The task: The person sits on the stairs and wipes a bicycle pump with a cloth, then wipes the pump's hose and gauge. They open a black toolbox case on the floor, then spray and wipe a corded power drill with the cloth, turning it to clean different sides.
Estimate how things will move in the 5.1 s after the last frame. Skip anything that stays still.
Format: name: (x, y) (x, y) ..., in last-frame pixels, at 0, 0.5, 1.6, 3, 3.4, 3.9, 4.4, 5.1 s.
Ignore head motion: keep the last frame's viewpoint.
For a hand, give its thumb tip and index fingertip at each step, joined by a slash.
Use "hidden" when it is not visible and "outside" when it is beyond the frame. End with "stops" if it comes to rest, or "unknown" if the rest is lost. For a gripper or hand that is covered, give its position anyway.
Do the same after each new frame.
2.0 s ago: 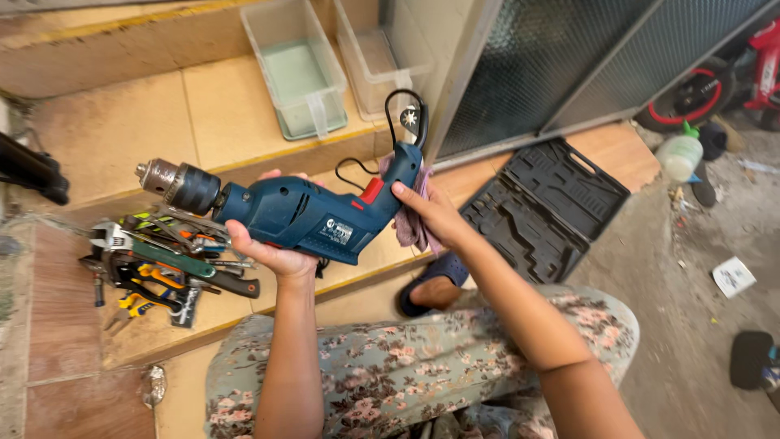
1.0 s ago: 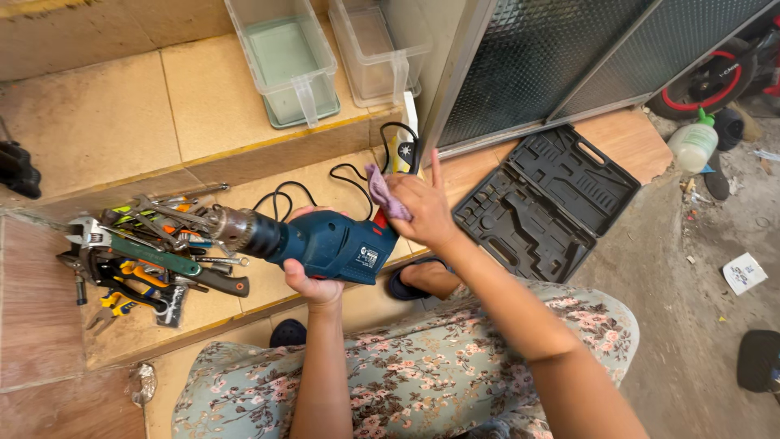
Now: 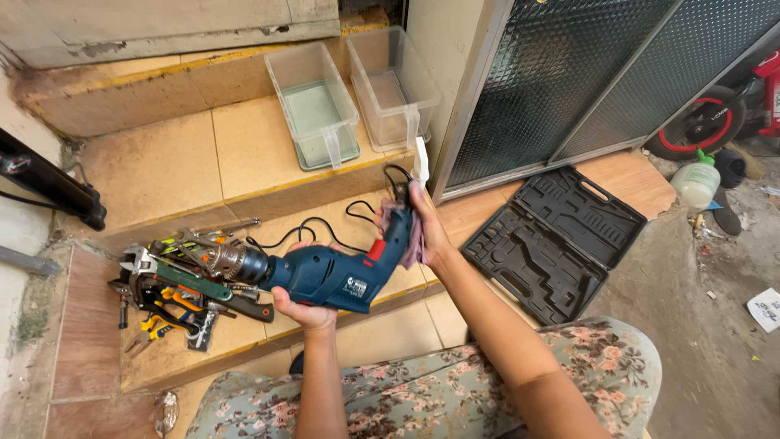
blue corded power drill: (331, 277) (339, 264) (363, 252) (352, 253) (342, 245) (346, 248) (350, 255) (355, 250)
purple cloth: (413, 238) (434, 226) (433, 231) (386, 135) (557, 357) (569, 358) (395, 202) (371, 178)
left hand: (271, 289)/(303, 245) (283, 243)/(314, 234) (334, 217)/(317, 220) (412, 244)/(395, 219) (375, 223)/(380, 218) (382, 225)/(387, 218) (403, 241)/(399, 234) (258, 121)/(294, 115)
right hand: (415, 196)/(391, 205) (418, 218)/(414, 228) (424, 233)/(430, 223) (370, 130)/(383, 131) (606, 341)/(506, 335) (570, 311)/(516, 296) (378, 187)/(380, 189) (349, 177)/(363, 169)

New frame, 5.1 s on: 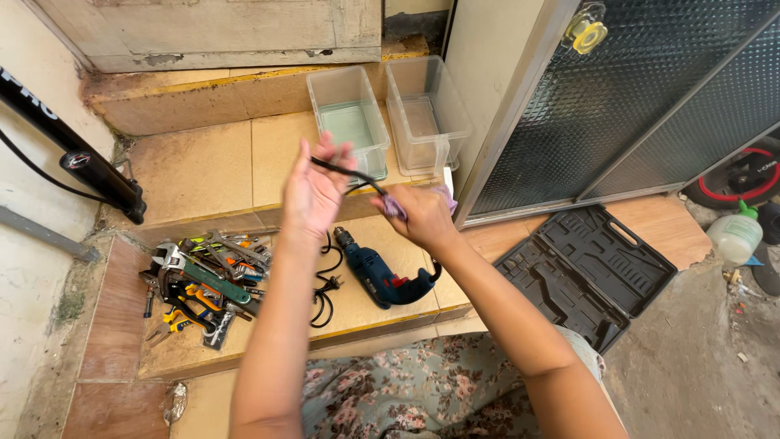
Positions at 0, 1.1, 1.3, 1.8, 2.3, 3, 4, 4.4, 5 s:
blue corded power drill: (374, 274) (362, 291) (370, 256) (368, 255) (377, 248) (353, 266) (357, 265) (339, 265) (337, 272)
purple cloth: (396, 207) (379, 220) (403, 233) (445, 227) (443, 216) (383, 261) (387, 221) (361, 254) (340, 241)
yellow spray bottle with white trigger: (447, 185) (447, 185) (447, 185) (437, 203) (431, 196) stops
left hand: (296, 145)/(330, 141) (378, 238)/(378, 255) (312, 204)/(317, 233) (340, 235)/(342, 257) (362, 212)/(357, 239) (294, 249)/(292, 268) (332, 251)/(336, 244) (252, 225)/(264, 219) (308, 232)/(310, 209)
right hand: (375, 205)/(389, 198) (386, 209)/(366, 209) (393, 232)/(394, 234) (430, 230)/(455, 210) (427, 201)/(453, 193) (385, 268)/(382, 254) (389, 240)/(394, 214) (355, 251)/(353, 237) (347, 245)/(332, 225)

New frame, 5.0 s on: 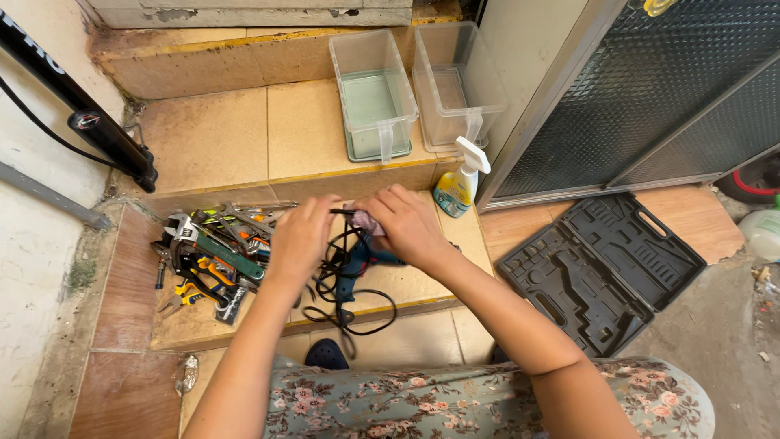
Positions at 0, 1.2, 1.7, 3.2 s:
blue corded power drill: (362, 256) (384, 245) (386, 242) (365, 218)
purple cloth: (367, 223) (424, 238) (430, 247) (419, 168)
left hand: (332, 212)/(335, 187) (365, 274)/(339, 265) (371, 266)/(362, 269) (348, 241)/(354, 216)
right hand: (373, 227)/(360, 205) (428, 254)/(430, 226) (428, 243)/(436, 226) (404, 193)/(430, 157)

